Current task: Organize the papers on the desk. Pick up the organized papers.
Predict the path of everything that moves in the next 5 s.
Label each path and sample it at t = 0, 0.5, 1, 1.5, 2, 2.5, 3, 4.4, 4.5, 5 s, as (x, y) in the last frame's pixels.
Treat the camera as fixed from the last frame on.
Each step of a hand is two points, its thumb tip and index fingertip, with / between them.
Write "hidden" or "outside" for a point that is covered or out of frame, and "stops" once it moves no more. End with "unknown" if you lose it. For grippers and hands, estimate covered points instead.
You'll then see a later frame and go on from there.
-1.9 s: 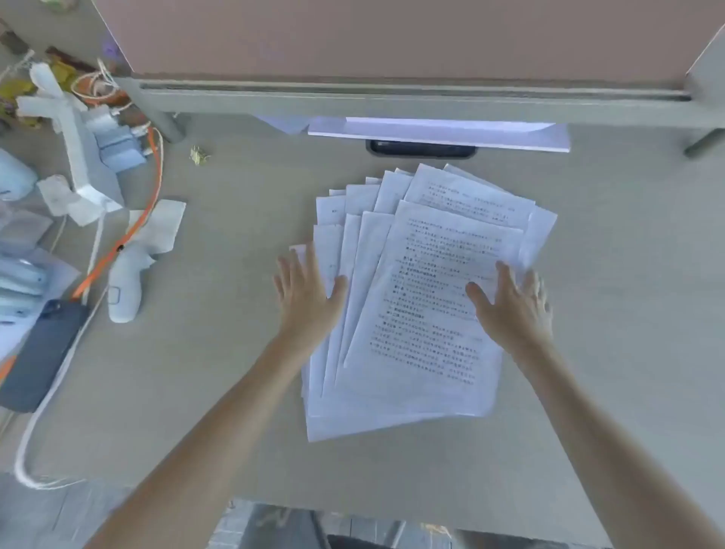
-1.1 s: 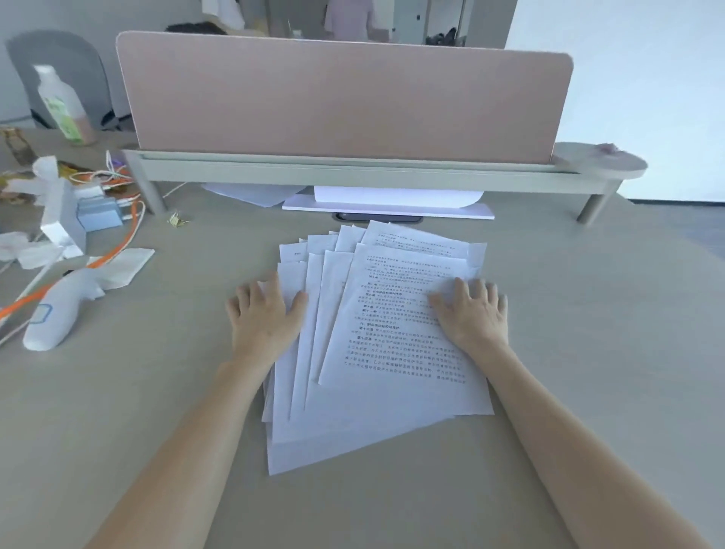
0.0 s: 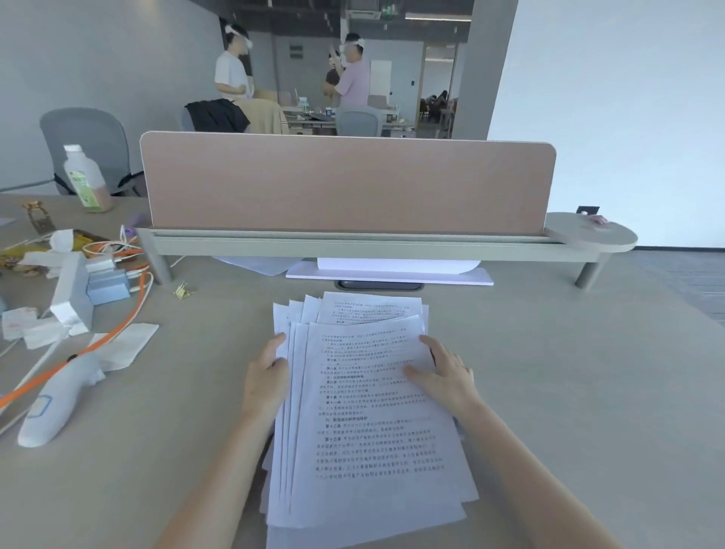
stack of printed white papers: (365, 408) (362, 404) (360, 412) (359, 408) (357, 408) (359, 411) (371, 363) (373, 283) (376, 283) (372, 293)
left hand: (277, 366)/(288, 333) (273, 357)/(282, 343) (279, 363)/(294, 361) (281, 366)/(284, 387) (291, 367)/(281, 386) (302, 366)/(310, 360) (318, 350)/(328, 343) (335, 251)/(332, 240) (334, 248)/(331, 237) (342, 294)/(342, 275)
right hand: (406, 364)/(419, 338) (428, 368)/(425, 346) (420, 370)/(423, 385) (434, 372)/(443, 394) (408, 369)/(417, 377) (413, 379)/(403, 369) (423, 337)/(419, 326) (429, 214)/(443, 192) (433, 211)/(450, 188) (438, 230)/(432, 193)

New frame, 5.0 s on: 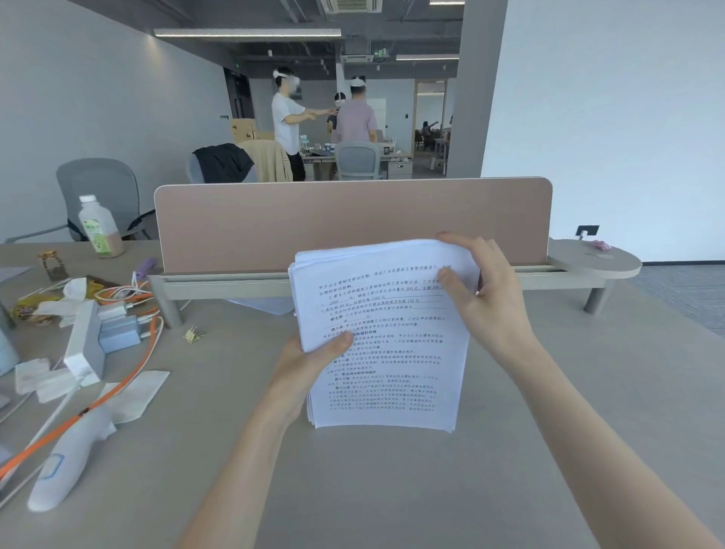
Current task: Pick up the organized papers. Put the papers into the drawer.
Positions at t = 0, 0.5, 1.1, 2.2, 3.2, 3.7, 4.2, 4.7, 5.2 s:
stack of printed white papers: (383, 337) (389, 337) (396, 330) (407, 356) outside outside outside outside outside
left hand: (353, 337)/(352, 318) (358, 347)/(355, 334) (369, 357)/(365, 349) (390, 372)/(383, 373) outside outside outside outside outside
right hand: (444, 272)/(436, 237) (440, 294)/(449, 274) (437, 336)/(447, 317) (469, 384)/(472, 394) outside unknown

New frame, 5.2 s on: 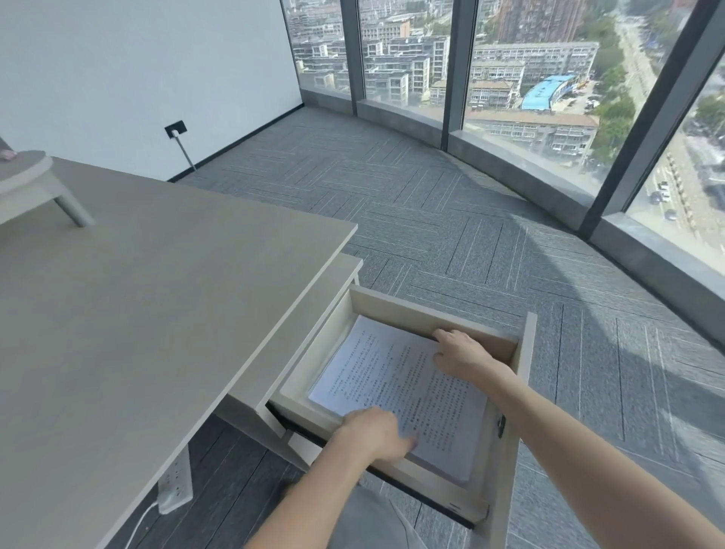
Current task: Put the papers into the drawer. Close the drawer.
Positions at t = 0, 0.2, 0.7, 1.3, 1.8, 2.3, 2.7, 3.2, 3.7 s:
light gray wooden drawer: (404, 402) (404, 402) (411, 416) (391, 399) (347, 375) (333, 365) (324, 358) (313, 347) (314, 346)
left hand: (419, 435)/(384, 431) (413, 416)/(385, 410) (317, 337)/(313, 302) (283, 329)/(284, 274) stops
right hand: (442, 355)/(441, 347) (443, 357)/(442, 342) (523, 400)/(515, 347) (491, 421)/(486, 373) (394, 374)/(417, 332) (353, 371)/(377, 319) (327, 362)/(355, 311) (303, 362)/(333, 304) (301, 361)/(336, 304)

